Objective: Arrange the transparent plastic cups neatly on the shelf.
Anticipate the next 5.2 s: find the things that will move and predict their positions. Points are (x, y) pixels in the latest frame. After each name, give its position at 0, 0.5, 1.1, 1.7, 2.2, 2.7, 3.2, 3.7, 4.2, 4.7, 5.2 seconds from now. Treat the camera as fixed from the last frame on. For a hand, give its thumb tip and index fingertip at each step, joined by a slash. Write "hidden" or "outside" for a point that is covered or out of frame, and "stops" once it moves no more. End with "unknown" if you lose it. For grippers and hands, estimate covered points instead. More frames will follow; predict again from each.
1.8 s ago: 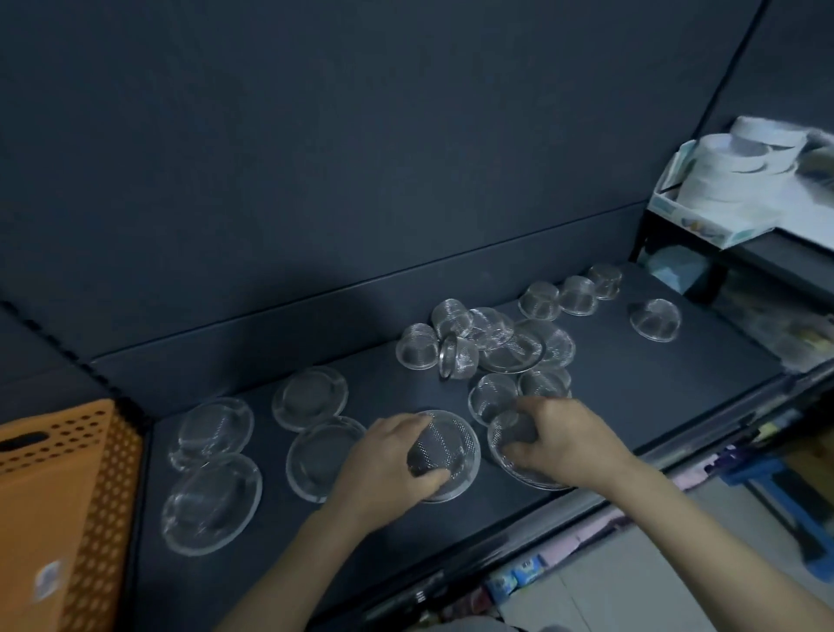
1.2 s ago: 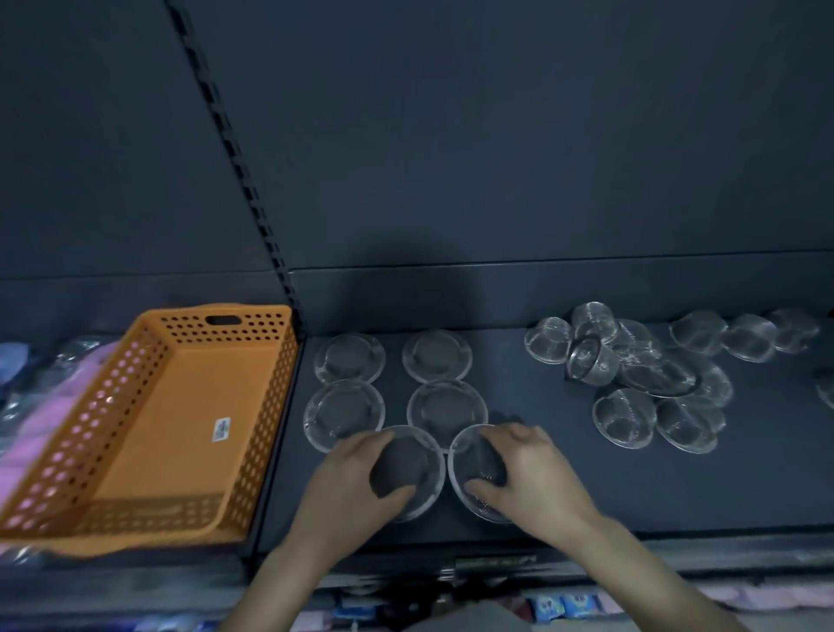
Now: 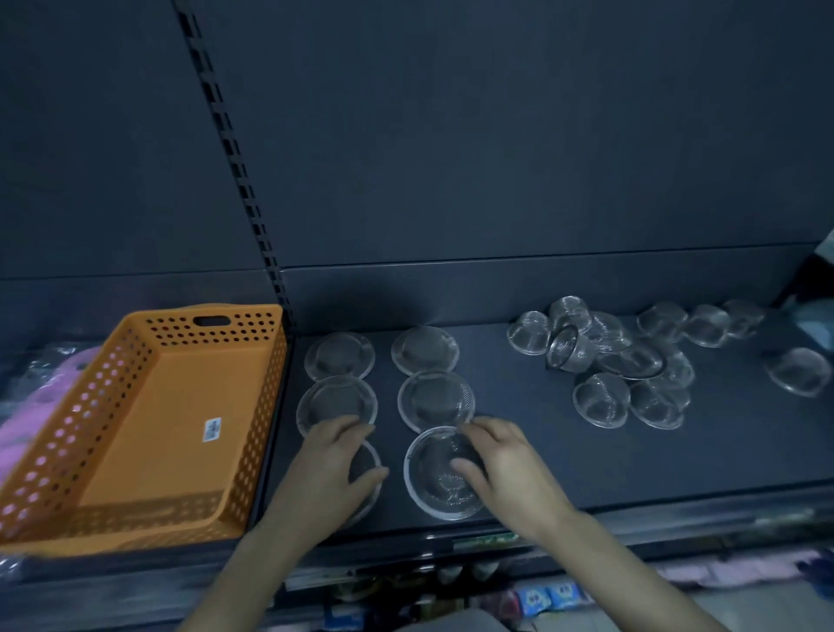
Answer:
wide clear plastic dish: (343, 480) (324, 480) stops
wide clear plastic dish: (631, 358) (631, 358) (644, 360) (604, 322) (510, 352) (499, 353) (506, 348) stops
wide clear plastic dish: (665, 365) (665, 365) (672, 362) (660, 361) (636, 320) (548, 325) (604, 340) (687, 307) (745, 328) (763, 328) (711, 321)
wide clear plastic dish: (602, 332) (602, 332) (602, 332) (602, 332) (602, 332) (602, 332) (602, 332) (602, 332) (636, 361) (679, 358) (645, 313)
small clear plastic cup: (529, 332) (529, 332) (529, 332) (529, 332) (529, 332) (551, 338) (574, 343) (599, 349) (595, 350) (592, 351) (588, 352)
left hand: (388, 462)/(375, 411) (552, 395)/(539, 354) (641, 381)/(633, 374) (580, 320)/(595, 307) (490, 347)/(485, 334) (520, 366)/(487, 329) (519, 358)/(489, 325) (620, 327)/(607, 308) (651, 355)/(654, 334) (708, 364)/(690, 336) (680, 320)/(647, 277)
right hand: (452, 458)/(455, 419) (627, 392)/(611, 368) (718, 375)/(671, 356) (676, 373)/(659, 337) (650, 331)/(653, 296) (559, 324)/(553, 297) (615, 342)/(601, 309) (689, 306)/(699, 292) (748, 322)/(752, 319) (766, 319)/(776, 319) (715, 320)/(723, 308)

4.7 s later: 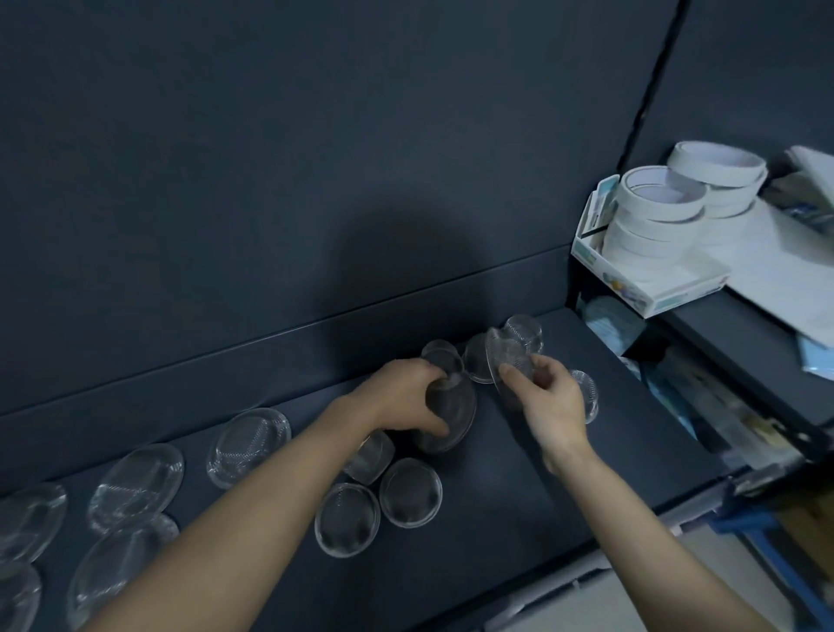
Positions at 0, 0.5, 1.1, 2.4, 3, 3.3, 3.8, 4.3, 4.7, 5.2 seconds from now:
wide clear plastic dish: (509, 367) (437, 383) (286, 444) (284, 557) outside (238, 622) stops
wide clear plastic dish: (444, 412) (360, 392) (237, 526) (245, 524) stops
small clear plastic cup: (332, 438) (330, 439) (330, 439) (330, 439) (330, 439) (330, 439) (330, 439) (349, 413) (340, 418) (343, 397)
small clear plastic cup: (369, 456) (369, 456) (369, 456) (369, 456) (369, 456) (369, 456) (368, 452) (472, 422) (483, 426) (483, 426)
left hand: (449, 431)/(445, 388) (370, 410)/(343, 353) (237, 551)/(230, 477) (212, 563)/(194, 499) (158, 630)/(150, 567) (187, 610)/(187, 539) (327, 483)/(318, 433) (379, 426)/(361, 392) (419, 420)/(401, 379) (418, 412)/(404, 368)
right hand: (498, 364)/(523, 351) (428, 389)/(452, 361) (279, 461)/(290, 418) (287, 604)/(283, 516) outside/(229, 585) (298, 550)/(314, 500) (367, 455)/(377, 407) (466, 422)/(466, 401) (443, 384)/(434, 345) (463, 383)/(461, 345)

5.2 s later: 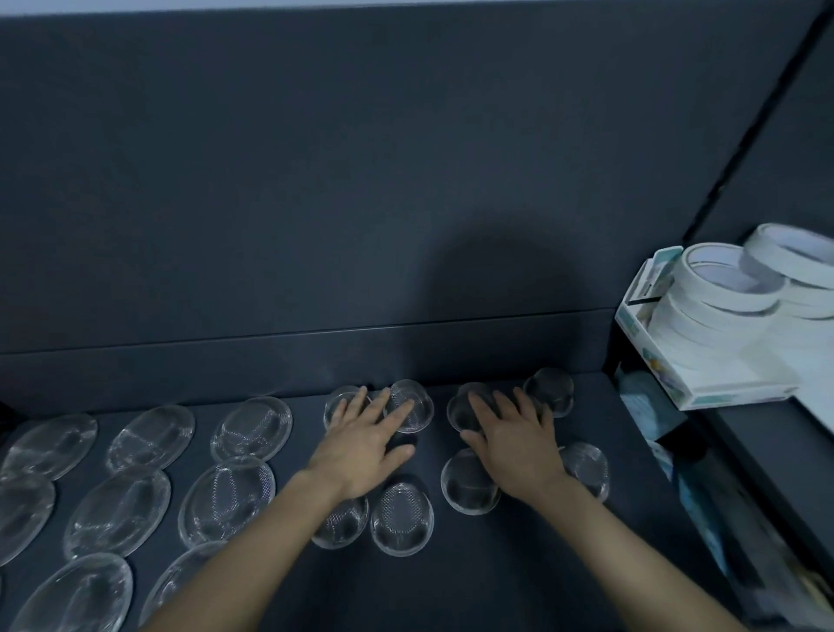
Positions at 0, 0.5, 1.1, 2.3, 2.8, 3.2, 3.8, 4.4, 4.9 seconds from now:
small clear plastic cup: (470, 481) (470, 481) hidden (491, 479) (479, 479) (484, 480) (491, 452) (482, 446) (482, 446)
small clear plastic cup: (338, 519) (338, 519) (344, 512) (348, 472) (348, 472) (348, 472) (348, 472) (372, 461) (352, 468)
small clear plastic cup: (401, 517) (401, 517) (401, 517) (434, 455) (428, 455) stops
small clear plastic cup: (509, 409) (509, 409) (509, 409) (509, 409) (509, 409) (519, 422) (541, 443) (519, 515) (454, 560)
small clear plastic cup: (549, 392) (549, 392) (549, 392) (549, 392) (549, 392) (547, 391) (572, 415) (551, 478) (487, 512)
left hand: (411, 443)/(410, 395) (390, 430)/(373, 387) (371, 498)/(372, 455) (436, 467)/(440, 415) (426, 471)/(428, 417) (471, 487)/(476, 436) (500, 456)/(500, 409) (391, 482)/(391, 432) (354, 488)/(362, 437)
right hand: (464, 426)/(473, 386) (457, 417)/(463, 377) (415, 521)/(426, 467) (488, 489)/(493, 437) (465, 476)/(479, 432) (500, 432)/(519, 382) (528, 453)/(551, 414) (502, 533)/(531, 487) (423, 605)/(460, 524)

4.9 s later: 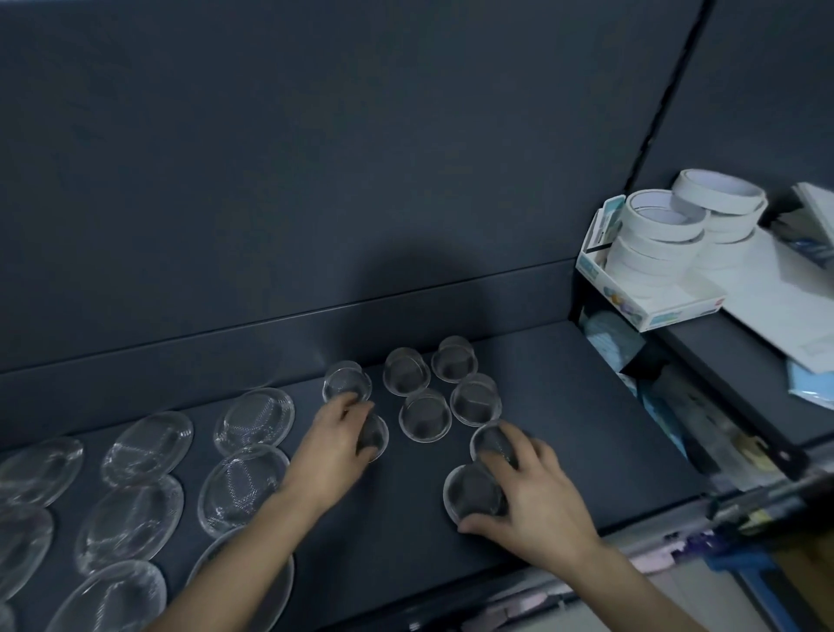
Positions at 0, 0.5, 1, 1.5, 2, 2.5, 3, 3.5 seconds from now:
small clear plastic cup: (473, 494) (455, 521) (386, 488) (370, 498) stops
small clear plastic cup: (495, 447) (473, 458) (453, 469) (445, 477) stops
small clear plastic cup: (573, 400) (573, 400) (573, 400) (573, 400) (523, 500) (500, 461) (497, 456) hidden
left hand: (370, 452)/(369, 406) (453, 534)/(459, 476) (398, 507)/(381, 444) (382, 517)/(364, 454) (382, 523)/(365, 455) (377, 519)/(361, 455) (375, 516)/(356, 455) (385, 493)/(369, 431)
right hand: (457, 530)/(474, 462) (481, 471)/(469, 431) (453, 476)/(455, 429) (439, 489)/(438, 429) (497, 508)/(505, 473) (487, 471)/(486, 414) (490, 471)/(491, 413) (451, 463)/(443, 413)

